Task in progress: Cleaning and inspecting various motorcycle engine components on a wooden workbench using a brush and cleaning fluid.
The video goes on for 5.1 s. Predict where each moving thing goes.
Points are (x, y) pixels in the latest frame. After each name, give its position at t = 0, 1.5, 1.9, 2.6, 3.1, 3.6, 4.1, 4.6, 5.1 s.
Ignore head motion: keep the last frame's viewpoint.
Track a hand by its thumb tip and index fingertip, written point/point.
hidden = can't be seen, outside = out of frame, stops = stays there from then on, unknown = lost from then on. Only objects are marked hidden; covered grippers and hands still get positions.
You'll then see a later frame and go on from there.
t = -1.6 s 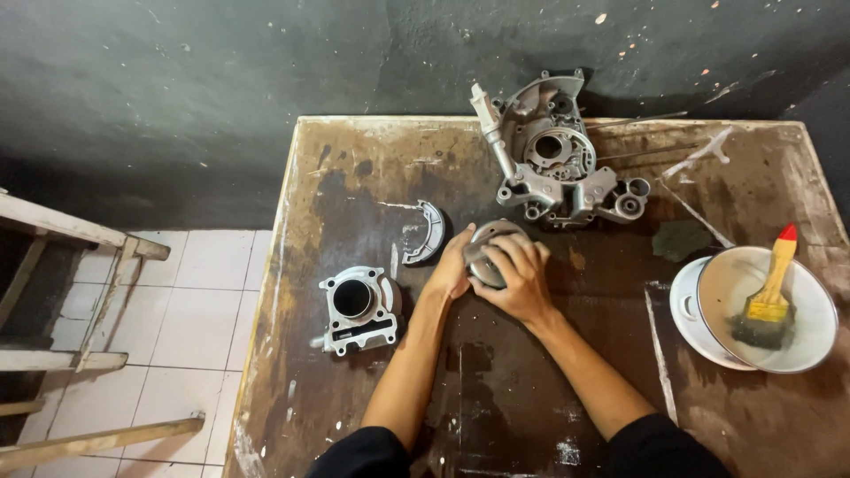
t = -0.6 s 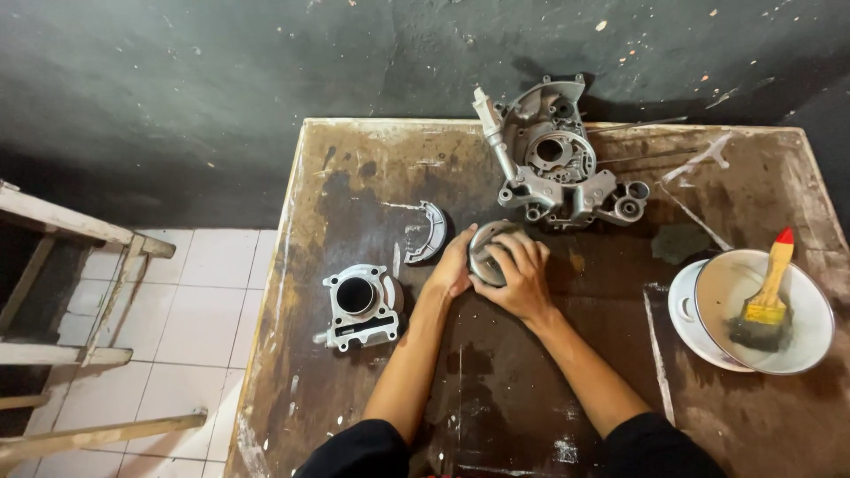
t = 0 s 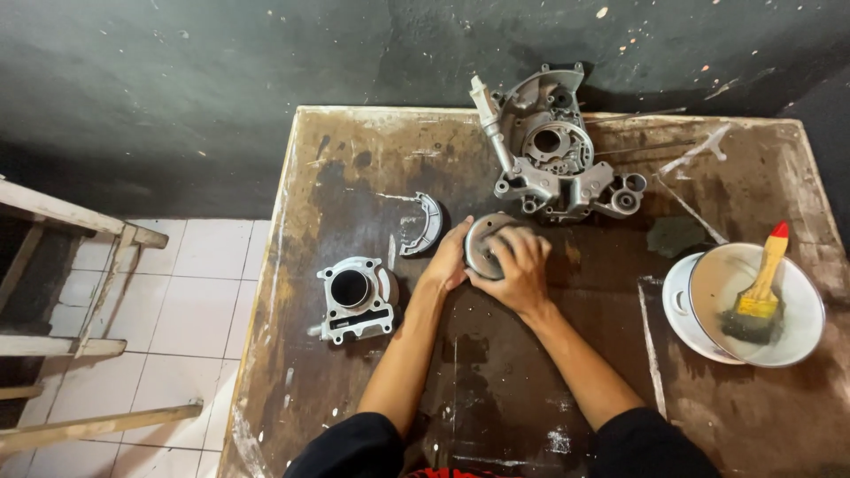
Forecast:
folded dark sandpaper: (490, 252) (728, 298) (715, 294) (501, 236) (500, 244) (496, 243) (510, 241) (506, 259) (509, 251)
right hand: (471, 272)/(489, 241) (727, 284)/(748, 287) (714, 305)/(720, 273) (500, 241)/(505, 233) (499, 240)/(507, 213) (491, 247)/(502, 218) (510, 237)/(509, 213) (508, 258)/(507, 217) (507, 249)/(507, 217)

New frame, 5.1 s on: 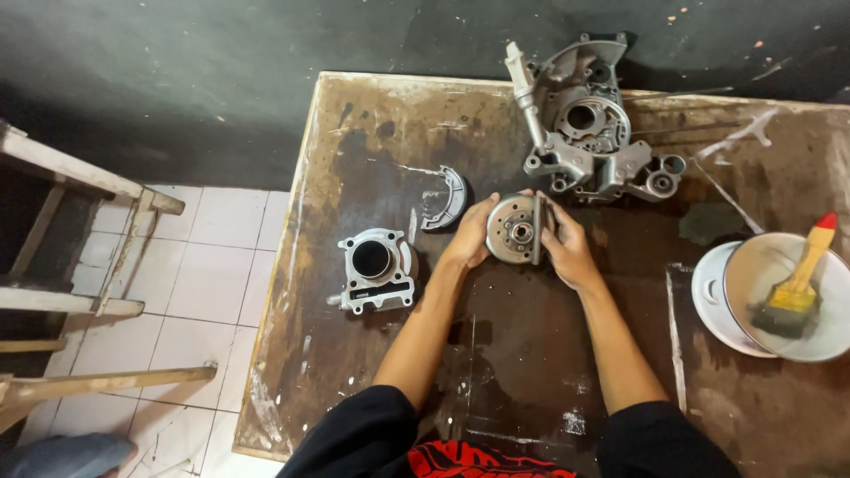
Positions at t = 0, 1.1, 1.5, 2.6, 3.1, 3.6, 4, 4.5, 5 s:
left hand: (499, 192)/(527, 196) (514, 208)/(513, 203) (515, 207)/(515, 206) (517, 208)/(516, 208) (521, 214)/(506, 199) (517, 215)/(500, 200) (525, 215)/(516, 204) stops
right hand: (536, 226)/(538, 193) (536, 230)/(538, 194) (534, 224)/(539, 195) (535, 220)/(540, 203) (545, 217)/(557, 225) (537, 236)/(545, 219) (543, 234)/(558, 199) (538, 229)/(553, 207) (545, 214)/(557, 201)

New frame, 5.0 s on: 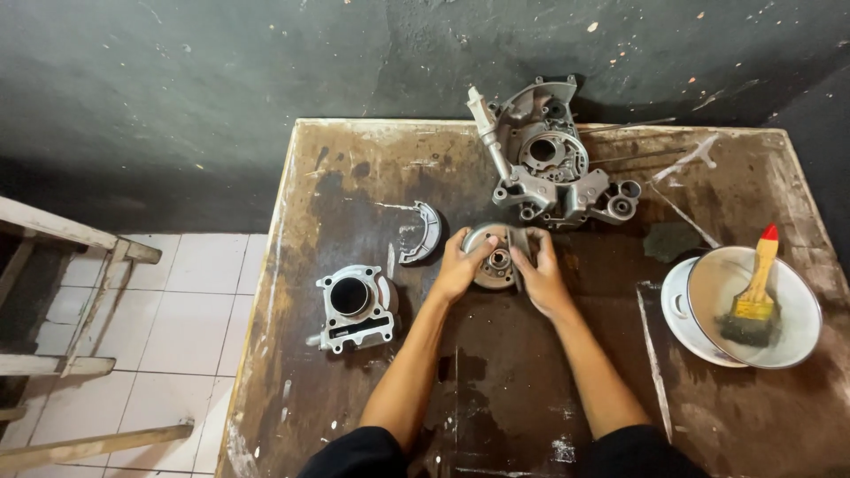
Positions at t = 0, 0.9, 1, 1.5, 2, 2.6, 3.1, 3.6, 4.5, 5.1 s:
folded dark sandpaper: (518, 254) (519, 263) (527, 250) (521, 249) (519, 257) (526, 237) (523, 236) (531, 254) (529, 246) (527, 246)
right hand: (515, 243)/(525, 231) (517, 266)/(523, 257) (519, 258)/(524, 254) (523, 256)/(527, 244) (519, 262)/(515, 255) (520, 248)/(529, 228) (516, 250)/(535, 223) (520, 266)/(523, 234) (516, 250)/(529, 225) (517, 260)/(521, 234)

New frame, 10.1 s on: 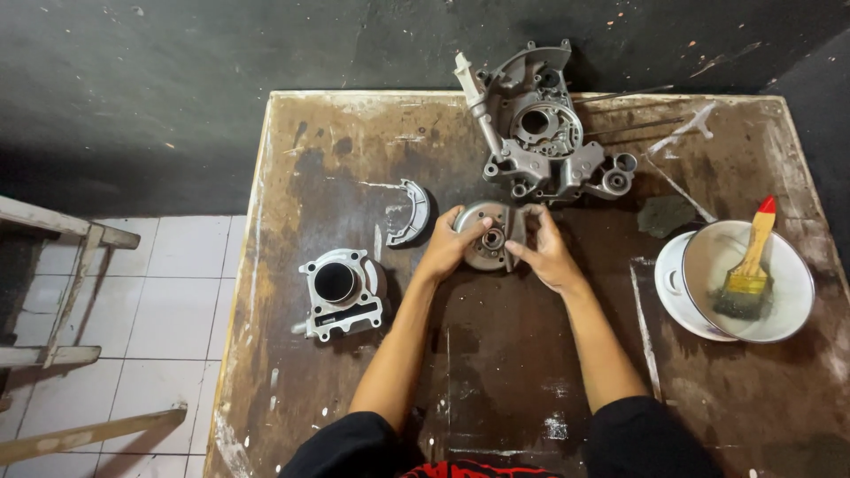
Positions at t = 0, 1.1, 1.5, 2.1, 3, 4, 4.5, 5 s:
right hand: (506, 243)/(518, 208) (510, 237)/(516, 209) (506, 250)/(516, 224) (509, 235)/(514, 224) (505, 255)/(508, 207) (507, 240)/(509, 209) (509, 232)/(517, 222) (505, 258)/(517, 251)

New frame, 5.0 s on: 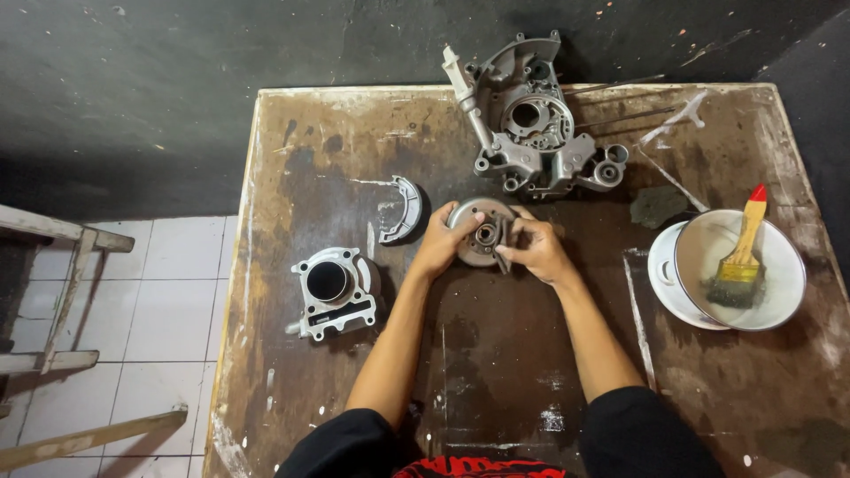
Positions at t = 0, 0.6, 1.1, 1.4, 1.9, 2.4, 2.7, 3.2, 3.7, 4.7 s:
folded dark sandpaper: (506, 243) (504, 226) (517, 215) (510, 222) (505, 226) (507, 229) (505, 227) (507, 229) (511, 221) (503, 245)
right hand: (498, 255)/(510, 248) (507, 236)/(507, 223) (521, 220)/(525, 212) (512, 229)/(512, 221) (503, 231)/(508, 228) (502, 232)/(512, 232) (501, 232)/(506, 230) (502, 232)/(518, 232) (498, 236)/(504, 207) (494, 253)/(500, 201)

